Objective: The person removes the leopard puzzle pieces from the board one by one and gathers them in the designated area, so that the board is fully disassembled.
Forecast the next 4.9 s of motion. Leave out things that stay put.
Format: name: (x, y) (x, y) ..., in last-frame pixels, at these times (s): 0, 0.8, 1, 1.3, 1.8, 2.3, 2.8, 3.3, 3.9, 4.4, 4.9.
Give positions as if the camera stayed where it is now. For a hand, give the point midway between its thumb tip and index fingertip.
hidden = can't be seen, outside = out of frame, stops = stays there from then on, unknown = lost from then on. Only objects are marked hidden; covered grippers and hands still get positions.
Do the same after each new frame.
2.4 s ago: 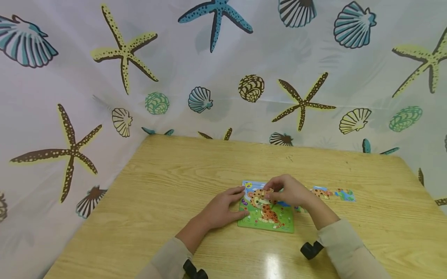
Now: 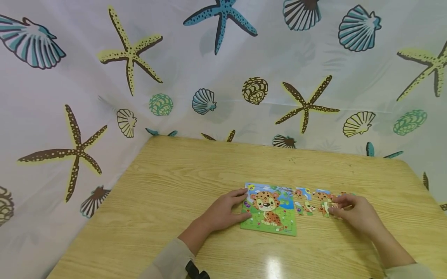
blue and green pond puzzle piece: (286, 207) (286, 207) (286, 207) (286, 207) (286, 207) (286, 207) (286, 207) (286, 206) (286, 208) (303, 202) (322, 200)
right hand: (307, 200) (308, 202) (308, 202) (303, 196) (280, 191) (267, 196) (268, 202) (270, 197) (274, 194) (287, 189) (303, 187)

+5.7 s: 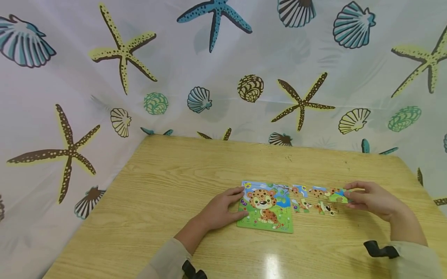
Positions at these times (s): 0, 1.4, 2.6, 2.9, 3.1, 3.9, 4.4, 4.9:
blue and green pond puzzle piece: (338, 198) (350, 209) stops
right hand: (319, 185) (328, 201) (313, 188) (298, 191) (291, 192) (261, 198) (240, 200) (233, 203)

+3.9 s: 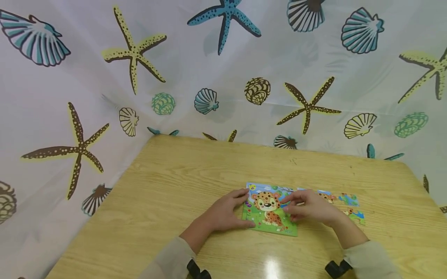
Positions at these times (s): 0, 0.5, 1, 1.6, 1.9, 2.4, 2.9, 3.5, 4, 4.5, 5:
green grass corner puzzle piece: (253, 219) (253, 219) (252, 217) (252, 217) (257, 216) (270, 214) (285, 222) (303, 225) (305, 226) (304, 226) hidden
right hand: (266, 200) (245, 201) (238, 204) (241, 201) (246, 199) (259, 202) (271, 209) (285, 212) (285, 217) (284, 215) (266, 205)

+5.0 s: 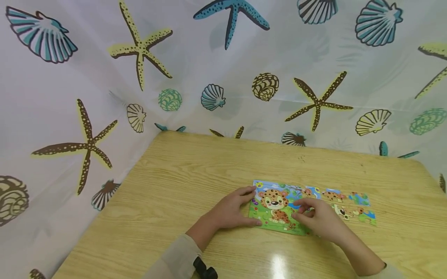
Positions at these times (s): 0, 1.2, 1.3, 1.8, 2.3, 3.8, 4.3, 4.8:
leopard body puzzle piece: (278, 219) (278, 219) (278, 218) (289, 219) (314, 218) (345, 227) stops
right hand: (273, 203) (266, 205) (266, 205) (274, 205) (297, 205) (324, 212) (325, 209) (316, 201)

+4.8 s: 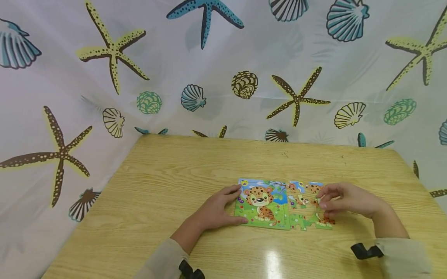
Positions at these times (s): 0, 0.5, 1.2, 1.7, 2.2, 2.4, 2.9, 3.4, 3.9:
green corner puzzle piece with leopard tail: (281, 219) (281, 219) (281, 219) (281, 220) (284, 217) (287, 215) (298, 218) (316, 220) (341, 223)
right hand: (299, 196) (278, 194) (261, 197) (259, 199) (266, 200) (267, 200) (280, 202) (299, 205) (319, 210)

